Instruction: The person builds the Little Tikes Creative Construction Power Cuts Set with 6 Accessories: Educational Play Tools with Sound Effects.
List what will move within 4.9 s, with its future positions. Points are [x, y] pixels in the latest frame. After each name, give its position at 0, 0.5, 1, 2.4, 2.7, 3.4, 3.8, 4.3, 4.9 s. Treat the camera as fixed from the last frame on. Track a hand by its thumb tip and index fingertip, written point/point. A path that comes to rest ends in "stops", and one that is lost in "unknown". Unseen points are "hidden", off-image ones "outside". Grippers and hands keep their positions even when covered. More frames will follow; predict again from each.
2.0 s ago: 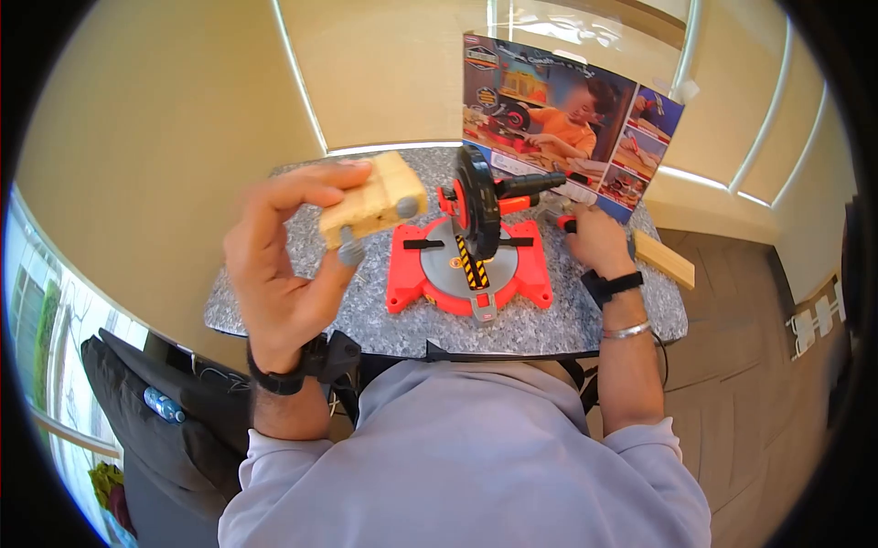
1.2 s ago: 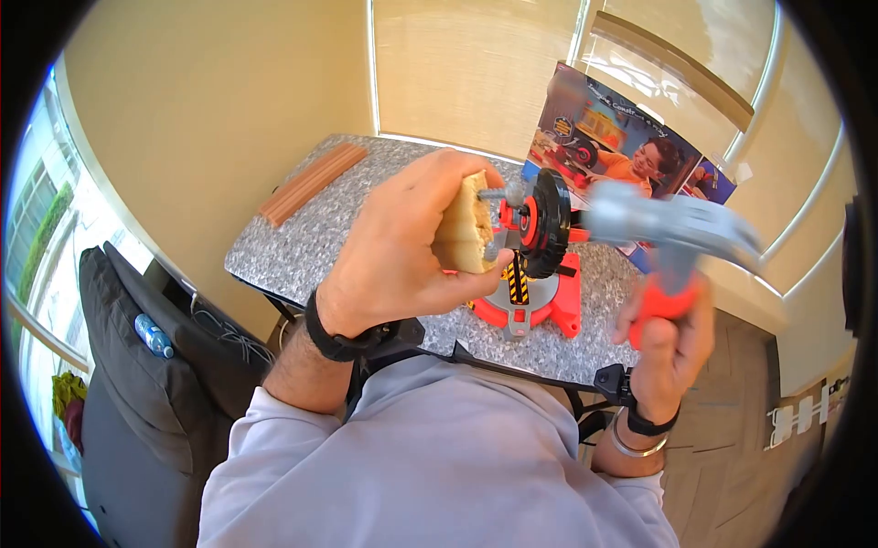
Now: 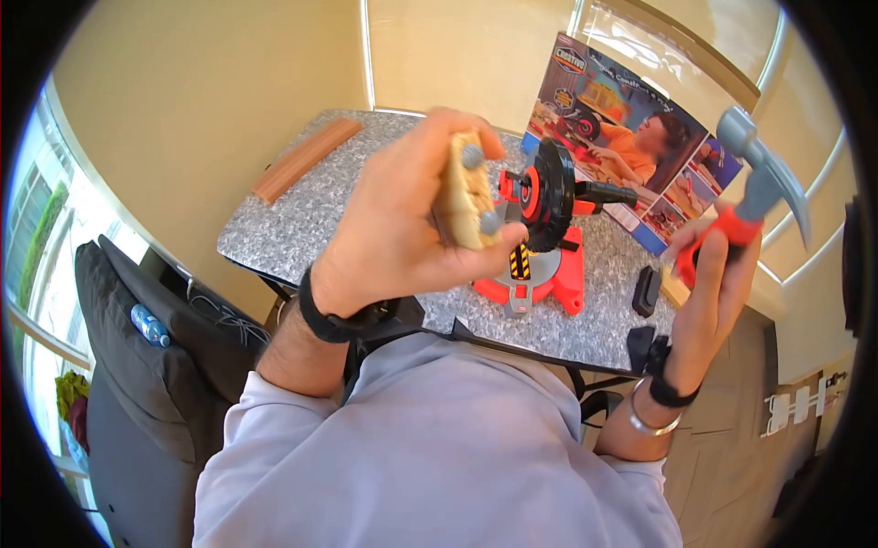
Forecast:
yellow foam wood block with gray nails: [466, 190] [469, 195] [497, 263] [521, 250] [521, 253] [505, 249] stops
toy hammer with red and black handle: [738, 219] [635, 237] [609, 254] [614, 263] stops
red and black toy miter saw: [540, 225] [540, 225] [540, 225] [540, 225] [540, 225] [524, 242] [533, 240] stops
left hand: [510, 235]/[497, 150] [507, 243]/[485, 146] [485, 293]/[494, 221] [501, 258]/[505, 229] [496, 258]/[499, 227] [494, 263]/[494, 237] stops
right hand: [725, 233]/[715, 193] [628, 254]/[648, 238] [609, 263]/[627, 251] [549, 268]/[559, 239] [593, 232]/[632, 179] [543, 307]/[575, 252] [569, 275]/[583, 251] [575, 266]/[584, 253] [586, 257]/[586, 248]

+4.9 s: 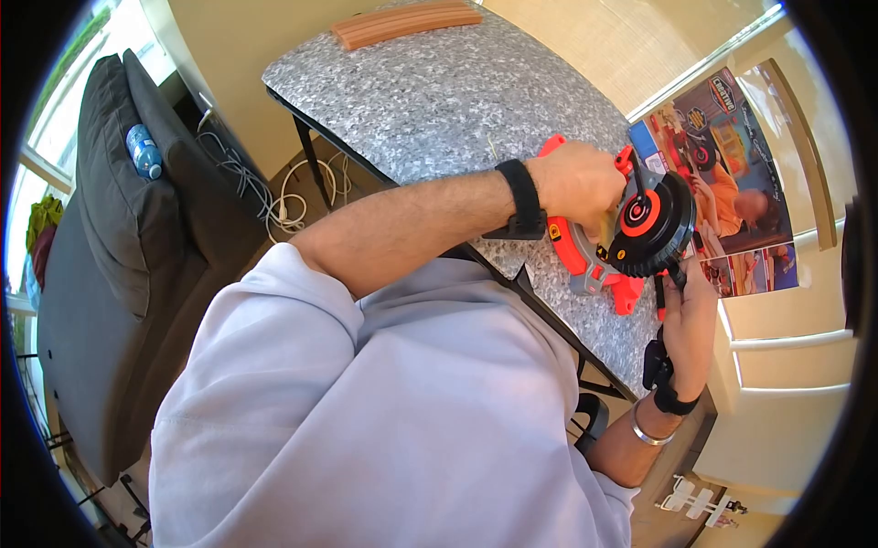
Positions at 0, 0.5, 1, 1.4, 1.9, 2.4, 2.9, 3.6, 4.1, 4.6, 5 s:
yellow foam wood block with gray nails: [605, 226] [604, 227] [612, 229] [614, 225] [617, 229] [615, 232] [615, 228] [632, 244] [638, 245] [642, 246] [667, 259]
red and black toy miter saw: [635, 232] [630, 233] [626, 236] [633, 231] [639, 231] [632, 238] [635, 233] [655, 218] stops
left hand: [591, 232]/[598, 205] [590, 232]/[597, 207] [595, 233]/[601, 205] [595, 227]/[601, 208] [594, 235]/[604, 206] [596, 235]/[600, 207] [593, 233]/[598, 206] [592, 233]/[605, 202] [595, 236]/[610, 206] [595, 237]/[621, 202] [620, 194]/[647, 159]
right hand: [671, 277]/[679, 270] [656, 281]/[667, 274] [651, 295]/[661, 281] [651, 282]/[673, 276] [657, 278]/[684, 267] [630, 300]/[662, 285] [639, 297]/[671, 276] [744, 323]/[776, 317] [738, 336]/[753, 347] [665, 341]/[686, 340] [670, 336]/[696, 337]

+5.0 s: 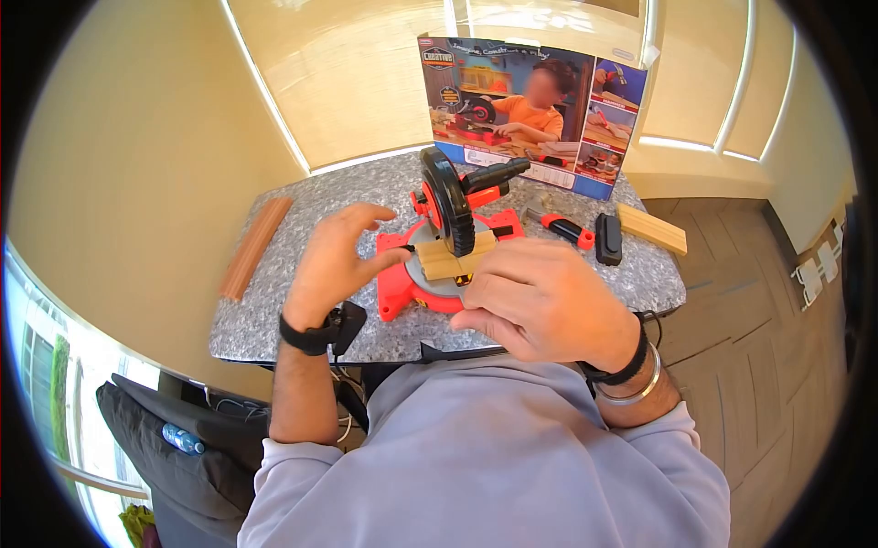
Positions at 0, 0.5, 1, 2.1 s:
left hand: [399, 253]/[389, 212] [176, 277]/[191, 322] [167, 319]/[193, 350] [171, 328]/[198, 360]
right hand: [458, 326]/[483, 302] [481, 312]/[504, 294] [535, 261]/[568, 256] [598, 225]/[618, 210]

